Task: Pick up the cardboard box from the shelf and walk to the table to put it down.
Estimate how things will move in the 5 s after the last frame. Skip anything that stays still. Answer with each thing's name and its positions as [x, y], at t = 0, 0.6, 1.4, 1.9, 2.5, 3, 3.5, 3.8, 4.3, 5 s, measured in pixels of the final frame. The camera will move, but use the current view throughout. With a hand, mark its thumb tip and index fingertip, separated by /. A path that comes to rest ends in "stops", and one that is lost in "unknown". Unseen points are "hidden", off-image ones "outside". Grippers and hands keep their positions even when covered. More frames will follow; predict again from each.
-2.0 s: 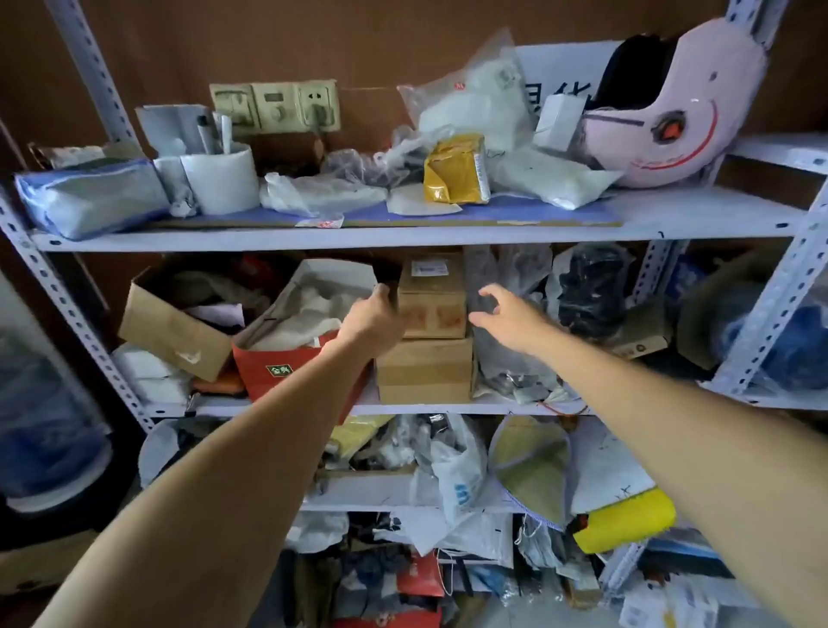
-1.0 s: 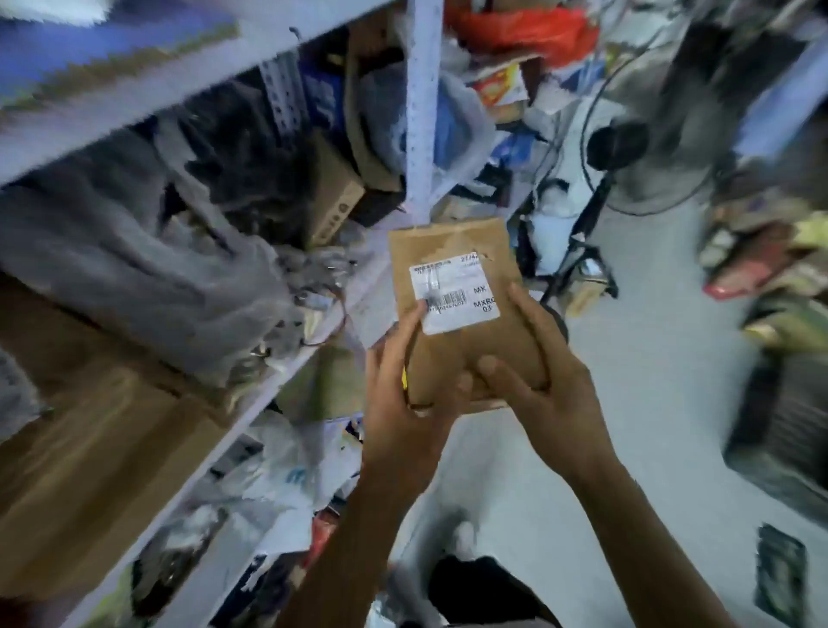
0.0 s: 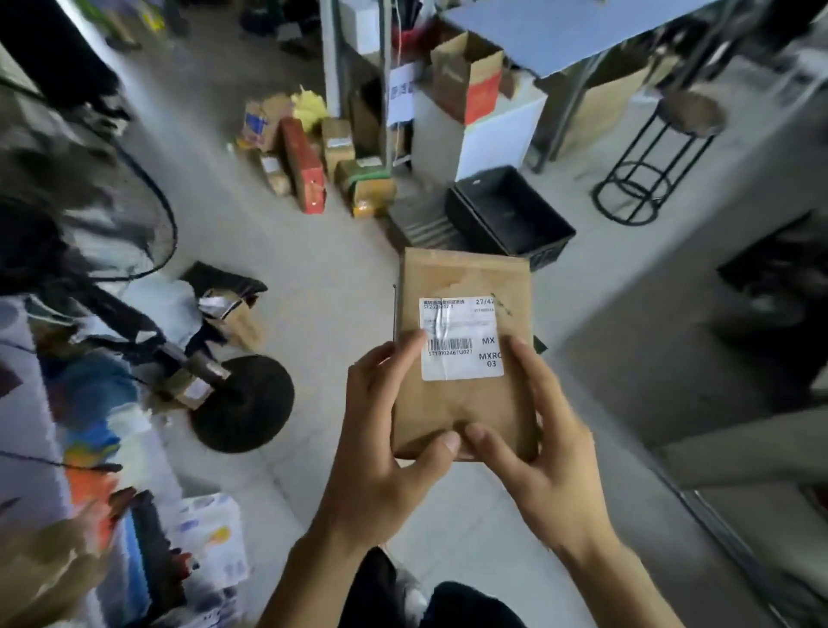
small sealed cardboard box with white label: [464, 352] [657, 165] [774, 17] outside outside outside outside outside outside outside
left hand: [449, 436]/[424, 336] [619, 207]/[627, 150] [748, 47]/[753, 14] [815, 2]/outside outside outside outside outside outside outside
right hand: [470, 430]/[508, 338] [636, 212]/[685, 177] [758, 48]/[795, 25] [824, 1]/outside outside outside outside outside outside outside

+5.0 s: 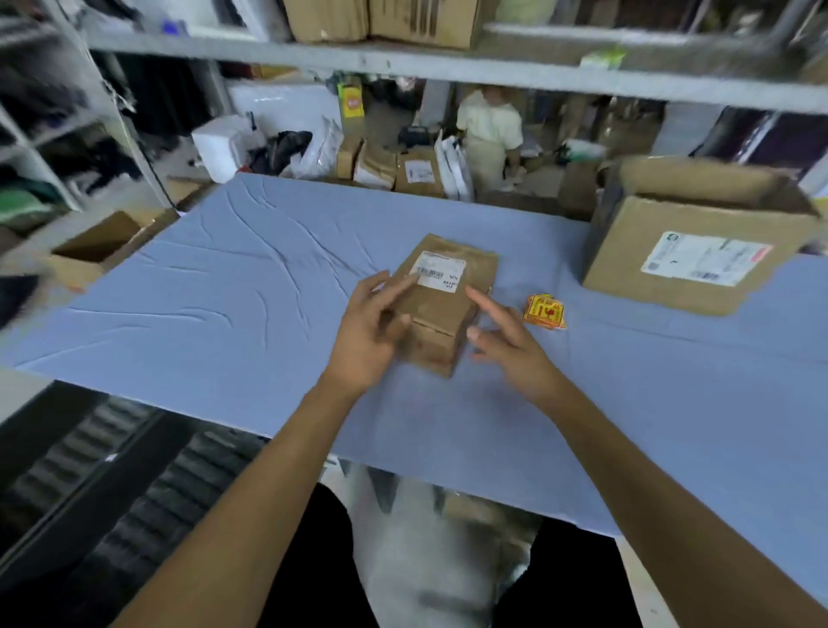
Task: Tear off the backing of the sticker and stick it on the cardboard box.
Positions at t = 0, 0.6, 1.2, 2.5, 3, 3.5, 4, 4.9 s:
small sealed cardboard box with white label: [440, 300] [428, 298] [422, 283] [431, 282] stops
yellow and red fragile sticker: hidden hidden hidden [562, 313] [476, 342] stops
left hand: [419, 318]/[414, 277] [390, 324]/[402, 280] [380, 324]/[349, 278] [540, 333]/[533, 309] [467, 337]/[462, 340] [464, 348]/[472, 348] [469, 350]/[478, 344] [465, 348]/[478, 342]
right hand: [464, 334]/[463, 290] [463, 327]/[474, 269] [468, 337]/[484, 274] [575, 327]/[578, 313] [490, 336]/[493, 342] [471, 348]/[472, 350] [475, 346]/[479, 351] [481, 347]/[472, 351]

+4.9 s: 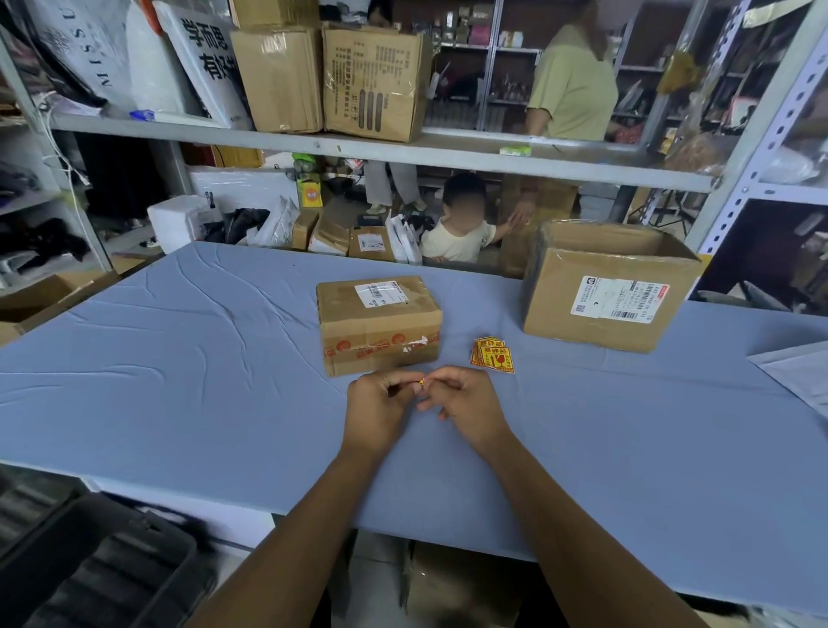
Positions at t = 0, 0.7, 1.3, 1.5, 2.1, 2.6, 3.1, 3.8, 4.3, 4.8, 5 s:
yellow and red fragile sticker: [420, 383] [422, 381] [421, 381] [417, 383] [419, 378] [410, 362] [414, 374] [420, 344] [420, 341] [401, 343] [404, 340]
left hand: [414, 386]/[427, 378] [412, 384]/[426, 377] [416, 385]/[426, 379] [405, 384]/[418, 386] [392, 378]/[398, 385] [405, 377]/[408, 389] [398, 369]/[400, 371] [411, 337]/[394, 346] [409, 334]/[395, 344] [392, 329]/[347, 309] [400, 331]/[366, 299]
right hand: [430, 383]/[421, 388] [431, 384]/[421, 389] [429, 382]/[420, 388] [430, 386]/[419, 388] [482, 384]/[475, 383] [409, 390]/[415, 385] [428, 375]/[428, 380] [427, 338]/[434, 350] [425, 332]/[435, 327] [402, 331]/[413, 297] [407, 339]/[415, 298]

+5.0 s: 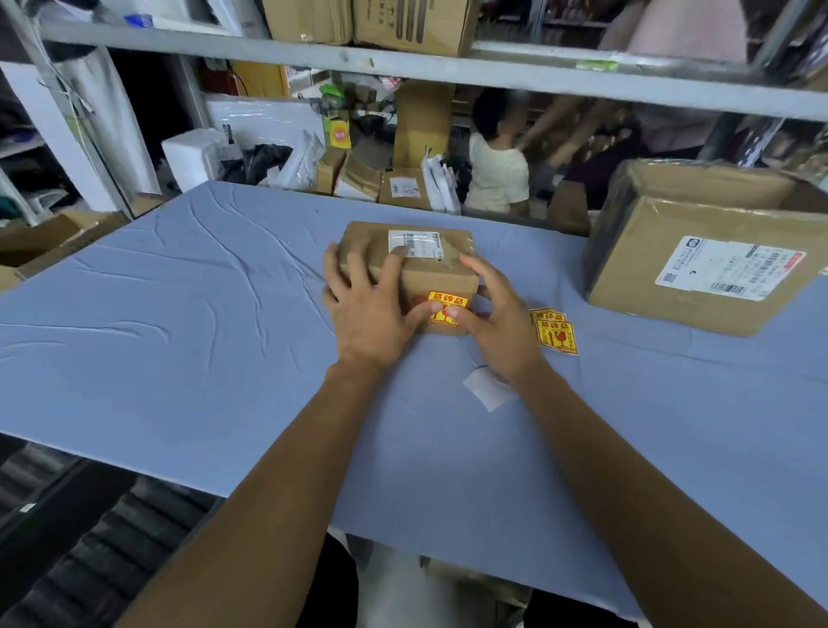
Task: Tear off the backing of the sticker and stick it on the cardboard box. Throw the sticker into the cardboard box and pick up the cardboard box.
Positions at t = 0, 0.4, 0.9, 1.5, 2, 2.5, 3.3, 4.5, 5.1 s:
white sticker backing paper: [489, 387] [489, 387] [489, 387] [489, 387] [489, 387] [488, 392] [510, 382] hidden [736, 152]
left hand: [443, 298]/[401, 255] [433, 286]/[395, 252] [438, 282]/[397, 257] [441, 314]/[397, 253] [397, 321]/[398, 255] [505, 416]/[499, 371] [502, 377]/[515, 366] [603, 301]/[621, 306] [752, 127]/[758, 135]
right hand: [450, 308]/[462, 257] [456, 294]/[462, 255] [461, 288]/[462, 257] [457, 294]/[462, 256] [476, 298]/[482, 258] [502, 401]/[494, 372] [517, 383]/[510, 380] [705, 283]/[689, 300] outside

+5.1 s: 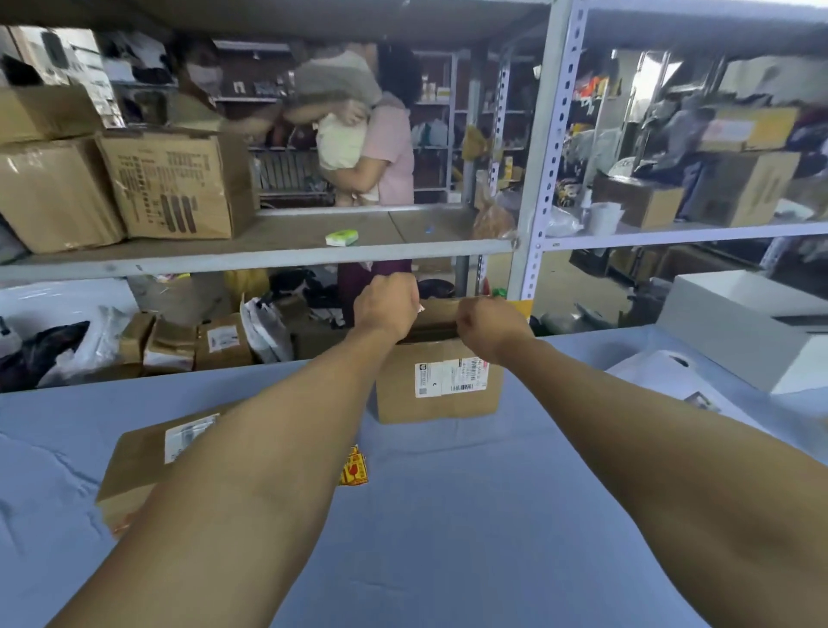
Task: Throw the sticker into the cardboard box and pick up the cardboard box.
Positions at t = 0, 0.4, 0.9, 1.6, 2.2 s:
small sealed cardboard box with white label: [162, 460] [162, 460] [181, 478] [202, 481] [324, 571]
yellow and red fragile sticker: [236, 488] [236, 488] [235, 488] [259, 493] [379, 585]
left hand: [409, 303]/[416, 305] [350, 355]/[357, 357] [163, 524]/[158, 450] [173, 527]/[168, 452] [289, 627]/[295, 521]
right hand: [467, 318]/[467, 329] [424, 334]/[427, 356] [240, 466]/[243, 420] [252, 492]/[247, 427] [383, 599]/[376, 511]

